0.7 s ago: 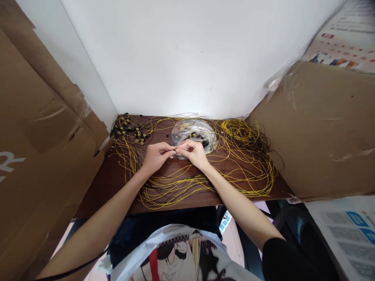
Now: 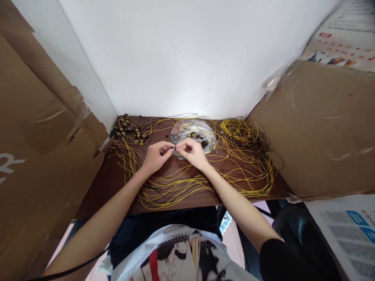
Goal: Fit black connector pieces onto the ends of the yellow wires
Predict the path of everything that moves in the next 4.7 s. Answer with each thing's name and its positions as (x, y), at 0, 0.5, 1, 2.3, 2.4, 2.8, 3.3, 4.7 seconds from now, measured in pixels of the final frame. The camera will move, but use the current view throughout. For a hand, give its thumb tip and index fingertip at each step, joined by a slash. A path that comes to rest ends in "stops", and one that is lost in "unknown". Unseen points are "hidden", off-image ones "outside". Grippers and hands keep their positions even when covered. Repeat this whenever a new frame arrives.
right hand: (177, 149)/(176, 149) (197, 142)/(193, 141) (206, 141)/(201, 141) (181, 148)/(179, 147) (179, 149)/(178, 149) (177, 151)/(176, 149) (177, 150)/(175, 150) (177, 147)/(178, 145)

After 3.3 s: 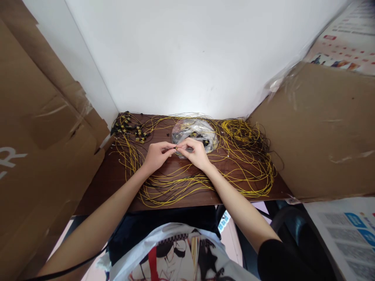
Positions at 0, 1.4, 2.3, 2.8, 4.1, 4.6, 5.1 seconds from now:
right hand: (178, 149)/(177, 149) (179, 145)/(180, 143) (192, 137)/(191, 138) (184, 148)/(181, 149) (184, 149)/(181, 149) (182, 150)/(180, 149) (184, 146)/(182, 146)

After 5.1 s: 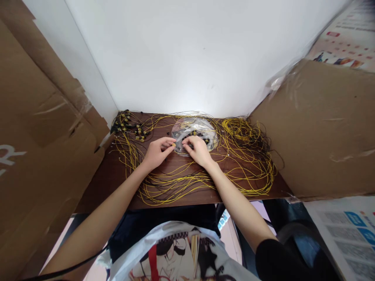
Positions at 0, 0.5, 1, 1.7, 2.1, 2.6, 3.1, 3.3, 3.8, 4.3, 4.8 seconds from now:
small black connector piece: (183, 144) (178, 145) stops
left hand: (175, 147)/(176, 142) (176, 149)/(176, 146) (177, 150)/(177, 147) (177, 150)/(177, 148) (178, 151)/(177, 150) (178, 151)/(176, 151) (177, 151)/(177, 150) (177, 151)/(177, 150) (177, 151)/(177, 149) (177, 151)/(176, 149) (177, 150)/(177, 145)

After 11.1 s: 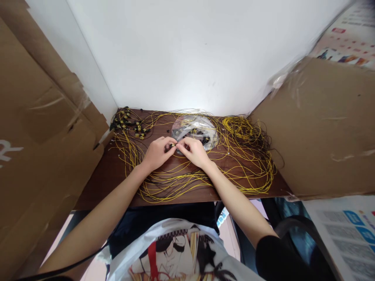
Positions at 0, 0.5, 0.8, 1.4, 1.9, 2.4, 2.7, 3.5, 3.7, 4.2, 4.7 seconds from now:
left hand: (175, 148)/(176, 144) (173, 145)/(174, 142) (176, 146)/(174, 144) (175, 145)/(176, 144) (176, 146)/(176, 142) (173, 149)/(178, 134) (174, 149)/(179, 135) (175, 148)/(175, 132) stops
right hand: (177, 145)/(178, 148) (172, 155)/(174, 145) (170, 154)/(174, 145) (179, 146)/(174, 142) (179, 144)/(175, 142) (175, 148)/(170, 149) (175, 148)/(173, 148) (178, 147)/(173, 148) (178, 147)/(175, 148) (178, 147)/(174, 148) (178, 146)/(175, 146)

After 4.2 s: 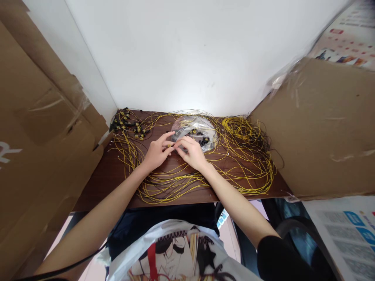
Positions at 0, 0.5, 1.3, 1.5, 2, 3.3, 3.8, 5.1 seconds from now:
yellow wire: (172, 147) (173, 146) (173, 145) (173, 144) (174, 144) (174, 146) (178, 139) (293, 55)
small black connector piece: (174, 146) (175, 145) (174, 144) (175, 143) (176, 143) (176, 146) (180, 137) (134, 121)
left hand: (173, 149)/(175, 133) (175, 148)/(174, 132) (176, 144)/(172, 140) (176, 145)/(174, 141) (177, 146)/(176, 143) (176, 146)/(176, 144) (181, 142)/(182, 137) (135, 120)/(133, 119)
right hand: (177, 148)/(174, 149) (178, 147)/(175, 147) (177, 147)/(175, 146) (178, 144)/(177, 144) (179, 144)/(177, 143) (179, 144)/(176, 145) (181, 139)/(182, 135) outside

